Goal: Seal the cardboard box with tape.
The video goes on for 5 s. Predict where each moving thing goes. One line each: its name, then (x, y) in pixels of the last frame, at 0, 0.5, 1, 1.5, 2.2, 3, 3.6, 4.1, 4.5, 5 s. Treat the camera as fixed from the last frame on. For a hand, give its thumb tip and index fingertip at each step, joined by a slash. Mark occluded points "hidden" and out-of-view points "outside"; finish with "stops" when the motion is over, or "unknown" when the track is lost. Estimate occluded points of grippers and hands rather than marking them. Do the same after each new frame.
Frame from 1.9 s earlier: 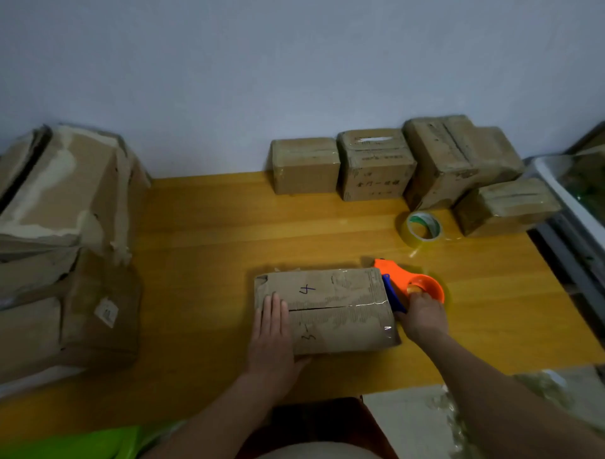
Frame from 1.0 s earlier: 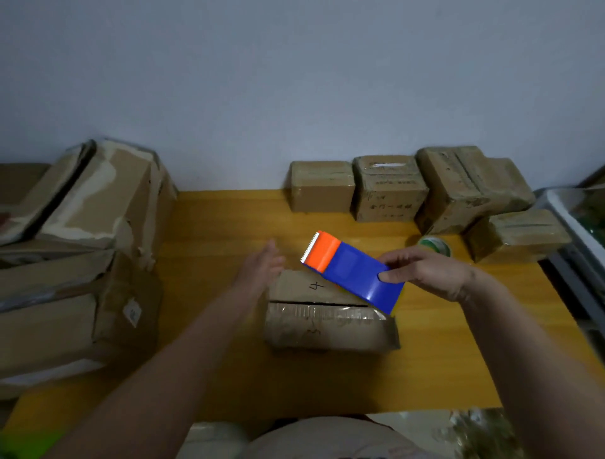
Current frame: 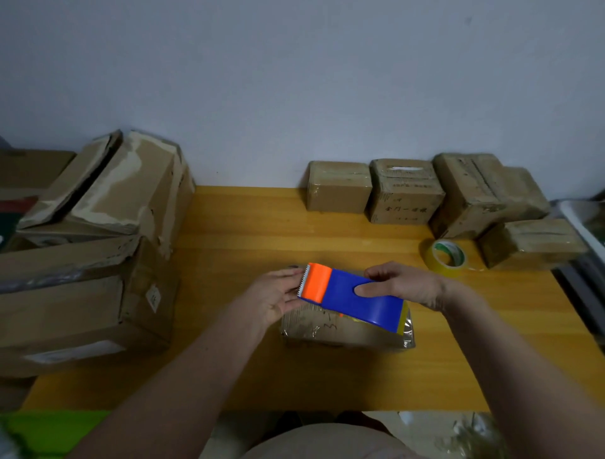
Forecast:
cardboard box marked 3-4: (346, 326) (346, 326) (346, 326) (346, 326) (346, 326) (347, 315) (346, 312) (352, 312) stops
orange and blue tape dispenser: (353, 297) (354, 309) (348, 306) (354, 303) (338, 280) (331, 287) (334, 286) (337, 283) (346, 284) (366, 287)
left hand: (307, 281)/(306, 276) (300, 309)/(301, 297) (299, 290)/(298, 285) (285, 289)/(285, 283) (275, 284)/(279, 276) (279, 302)/(261, 290) (318, 333)/(278, 277) (311, 338)/(304, 278) (312, 339)/(293, 274) (312, 344)/(295, 273)
right hand: (356, 291)/(353, 294) (366, 312)/(365, 305) (339, 300)/(349, 303) (339, 296)/(353, 299) (318, 275)/(344, 264) (308, 279)/(336, 278) (310, 277)/(337, 277) (315, 272)/(340, 273) (325, 275)/(348, 266) (343, 278)/(366, 268)

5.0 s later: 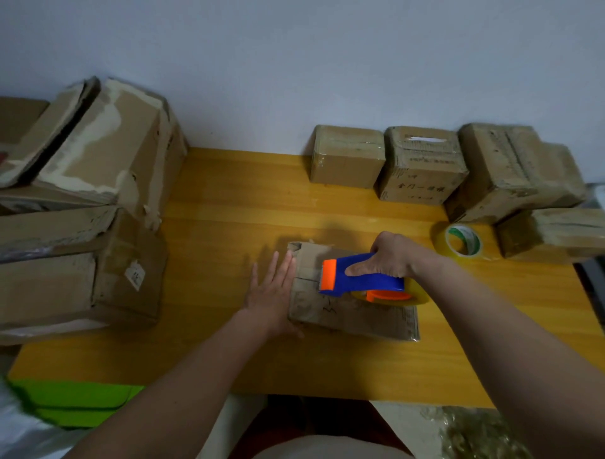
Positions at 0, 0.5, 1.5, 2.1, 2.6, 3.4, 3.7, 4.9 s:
cardboard box marked 3-4: (352, 298) (349, 297) (347, 291) (346, 291) (345, 291) stops
orange and blue tape dispenser: (368, 278) (367, 278) (393, 283) (429, 289) (430, 289) (453, 295) (454, 297) (492, 310)
left hand: (305, 331)/(291, 255) (335, 327)/(312, 256) (357, 327)/(340, 261) (359, 330)/(339, 262) (390, 333)/(372, 267) (409, 338)/(394, 271) (410, 338)/(393, 272) (425, 341)/(417, 274)
right hand: (343, 268)/(371, 255) (343, 270)/(369, 257) (368, 276)/(394, 263) (406, 284)/(430, 271) (407, 283)/(427, 269) (431, 291)/(450, 278) (438, 293)/(452, 282) (473, 306)/(492, 296)

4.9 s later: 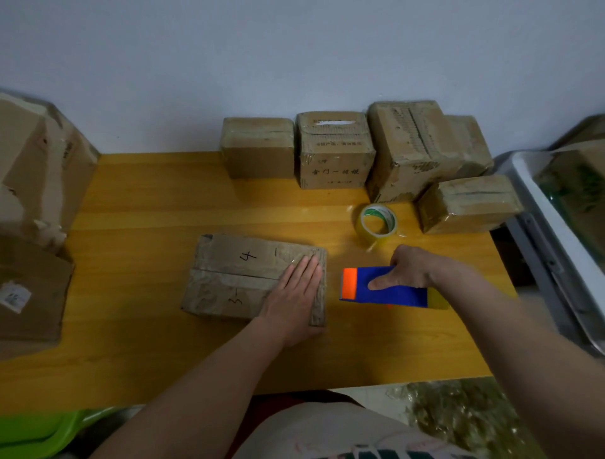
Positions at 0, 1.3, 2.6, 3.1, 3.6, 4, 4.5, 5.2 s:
cardboard box marked 3-4: (257, 280) (235, 290) (233, 252) (237, 243) (241, 232) (233, 232) stops
orange and blue tape dispenser: (389, 287) (376, 293) (376, 293) (376, 293) (363, 297) (308, 300) (273, 316) (254, 316)
left hand: (332, 325)/(320, 259) (288, 315)/(269, 264) (226, 305)/(243, 263) (246, 304)/(246, 255) (245, 293)/(251, 242) (238, 265)/(270, 238) (234, 280)/(239, 277) (212, 269)/(226, 279)
right hand: (367, 285)/(392, 272) (286, 279)/(303, 256) (267, 330)/(269, 275) (259, 308)/(283, 270) (346, 313)/(367, 310) (317, 324)/(321, 315) (273, 332)/(281, 319) (256, 330)/(259, 315)

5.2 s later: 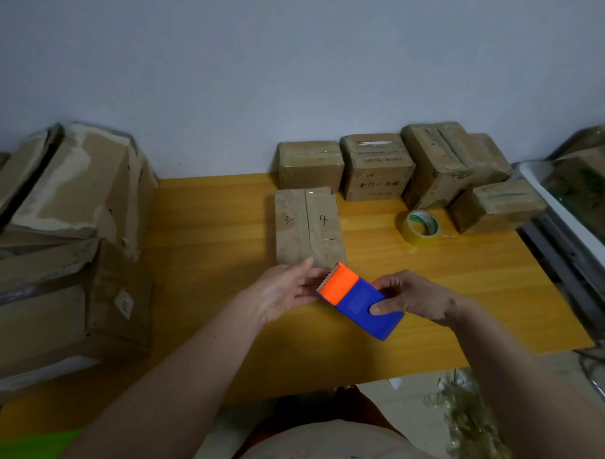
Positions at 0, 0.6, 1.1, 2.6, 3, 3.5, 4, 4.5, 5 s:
orange and blue tape dispenser: (360, 301) (359, 307) (347, 308) (344, 284) (343, 283) (344, 283) (341, 292) (331, 283) (326, 282)
left hand: (318, 263)/(324, 273) (297, 256)/(322, 278) (299, 275)/(304, 273) (276, 262)/(281, 263) (260, 263)/(269, 286) (267, 267)/(273, 274) (277, 280)/(276, 277) (267, 276)/(269, 277) (269, 286)/(272, 289)
right hand: (369, 311)/(361, 301) (367, 316)/(358, 306) (344, 307)/(342, 301) (334, 279)/(349, 286) (340, 276)/(343, 288) (341, 280)/(342, 287) (332, 290)/(344, 292) (313, 279)/(337, 270) (306, 277)/(332, 263)

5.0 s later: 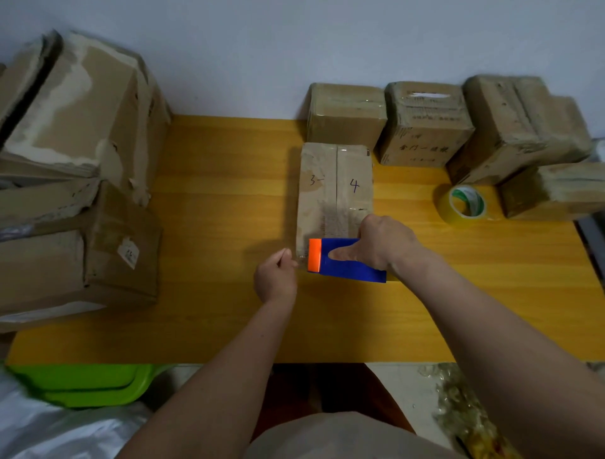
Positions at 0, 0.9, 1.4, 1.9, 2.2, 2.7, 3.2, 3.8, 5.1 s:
cardboard box marked 3-4: (336, 202) (339, 201) (343, 201) (344, 198) (345, 199) (348, 203) (350, 202) (345, 202) (328, 206)
orange and blue tape dispenser: (349, 260) (380, 255) (395, 257) (418, 260) (417, 259) (441, 260) (444, 261) (450, 258) (444, 255)
left hand: (284, 252)/(286, 255) (281, 273)/(303, 235) (296, 269)/(315, 230) (319, 270)/(342, 232) (332, 266)/(342, 231) (346, 273)/(366, 237) (352, 278)/(375, 238) (348, 280)/(374, 237) (359, 289)/(332, 237)
right hand: (327, 251)/(360, 239) (360, 248)/(389, 240) (374, 249)/(402, 239) (400, 253)/(423, 244) (400, 250)/(425, 243) (423, 253)/(445, 250) (431, 253)/(448, 258) (436, 254)/(460, 251) (420, 282)/(444, 277)

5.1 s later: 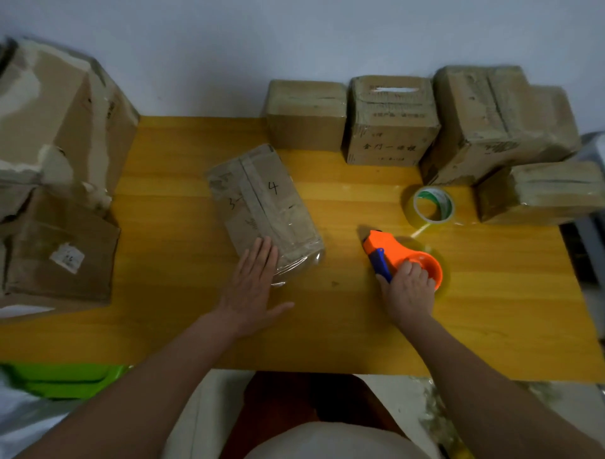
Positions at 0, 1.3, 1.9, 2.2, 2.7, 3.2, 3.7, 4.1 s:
cardboard box marked 3-4: (265, 212) (229, 227) (227, 229) (226, 229) (240, 237) (236, 237) (231, 231) (264, 244)
left hand: (297, 298)/(275, 243) (260, 296)/(271, 251) (273, 287)/(273, 239) (275, 281)/(279, 230) (296, 262)/(288, 212) (277, 264)/(280, 221) (249, 236)/(247, 195) (237, 265)/(221, 227)
right hand: (378, 290)/(402, 285) (315, 216)/(303, 213) (308, 200)/(297, 202) (292, 233)/(302, 224) (338, 238)/(319, 233) (328, 228)/(303, 226) (295, 250)/(316, 251) (280, 250)/(301, 221)

